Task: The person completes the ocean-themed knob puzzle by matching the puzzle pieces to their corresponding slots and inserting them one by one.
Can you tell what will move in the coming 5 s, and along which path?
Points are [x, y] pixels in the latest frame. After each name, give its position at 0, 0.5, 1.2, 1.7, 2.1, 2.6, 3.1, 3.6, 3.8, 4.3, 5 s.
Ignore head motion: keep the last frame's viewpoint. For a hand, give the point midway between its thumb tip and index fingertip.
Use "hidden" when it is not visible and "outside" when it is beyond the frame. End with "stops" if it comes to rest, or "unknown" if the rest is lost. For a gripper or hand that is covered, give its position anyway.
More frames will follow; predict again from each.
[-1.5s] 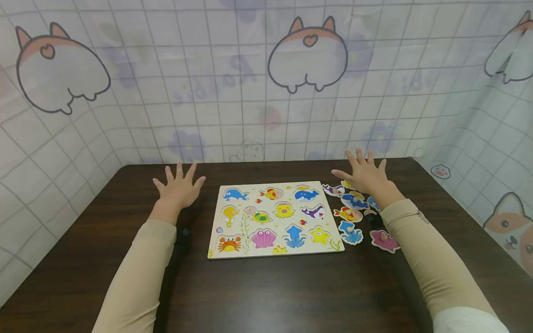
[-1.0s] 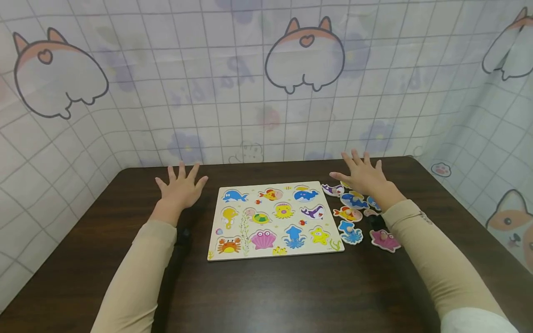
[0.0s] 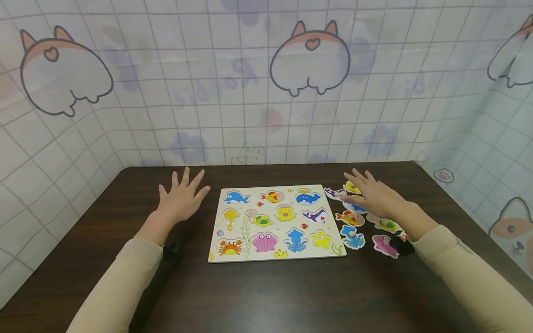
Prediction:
blue whale puzzle piece: [356, 206] [356, 206] [356, 206] [357, 205] [356, 206] [358, 204] [352, 197] [336, 195] [330, 194] [315, 194] [305, 195]
left hand: [208, 178] [219, 187] unknown
right hand: [339, 186] [343, 197] [353, 199] [352, 203] [351, 203] [353, 201] [347, 196] [332, 193] [326, 190] [312, 191] [302, 192]

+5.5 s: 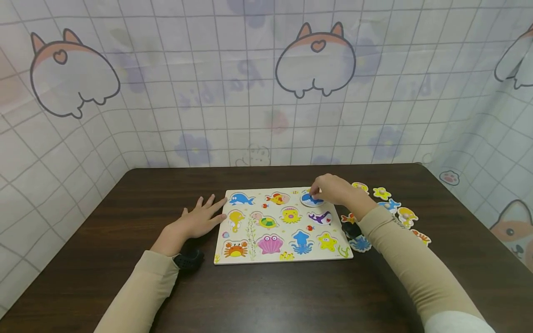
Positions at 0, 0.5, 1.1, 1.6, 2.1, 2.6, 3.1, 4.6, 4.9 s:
right hand: [309, 196] [308, 196] [308, 196] [307, 196] [307, 196] [308, 197] [312, 193] [338, 194] [337, 196]

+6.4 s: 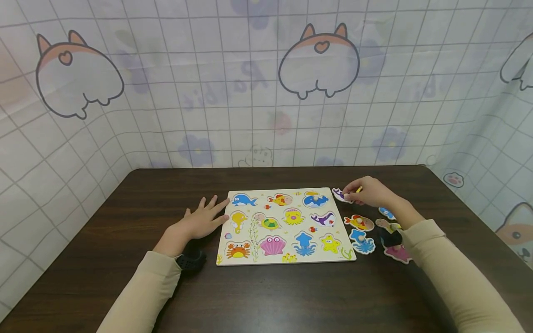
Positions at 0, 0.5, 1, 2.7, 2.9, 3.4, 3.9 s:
purple shark puzzle piece: [343, 196] [337, 202] [327, 212] [322, 220] stops
right hand: [340, 196] [334, 202] [326, 211] [321, 219] [320, 219] [320, 220] [325, 214]

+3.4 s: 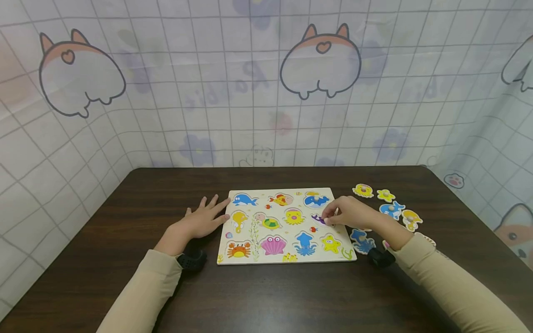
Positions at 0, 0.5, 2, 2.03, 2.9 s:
right hand: [321, 220] [326, 215] [352, 218] stops

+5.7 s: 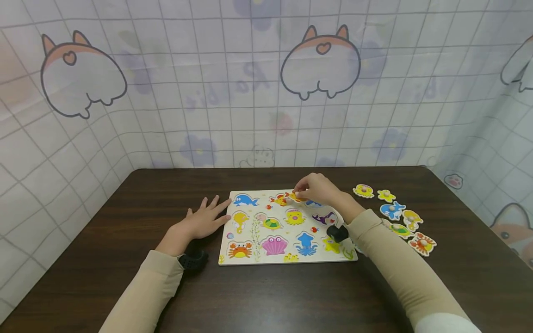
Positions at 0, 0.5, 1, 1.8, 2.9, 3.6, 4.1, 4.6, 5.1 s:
orange and yellow fish puzzle piece: [296, 197] [288, 198] [284, 200] stops
right hand: [294, 193] [287, 195] [281, 197] [279, 198] [301, 188] [337, 180] [358, 182] [361, 188] [360, 188]

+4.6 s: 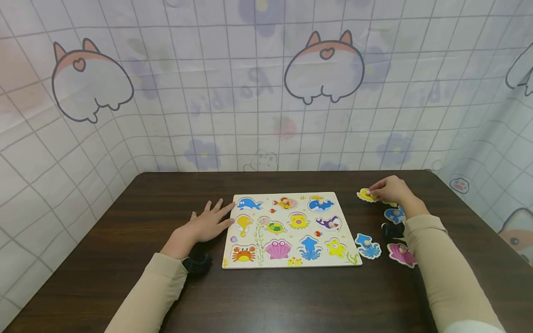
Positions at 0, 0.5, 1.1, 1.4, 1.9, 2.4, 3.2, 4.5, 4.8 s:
yellow octopus puzzle piece: [368, 195] [368, 195] [366, 193] [365, 191] [361, 195] [346, 199] [319, 212] [299, 219] [299, 220]
right hand: [365, 192] [364, 192] [362, 190] [361, 188] [355, 193] [340, 197] [315, 208] [296, 215] [296, 216]

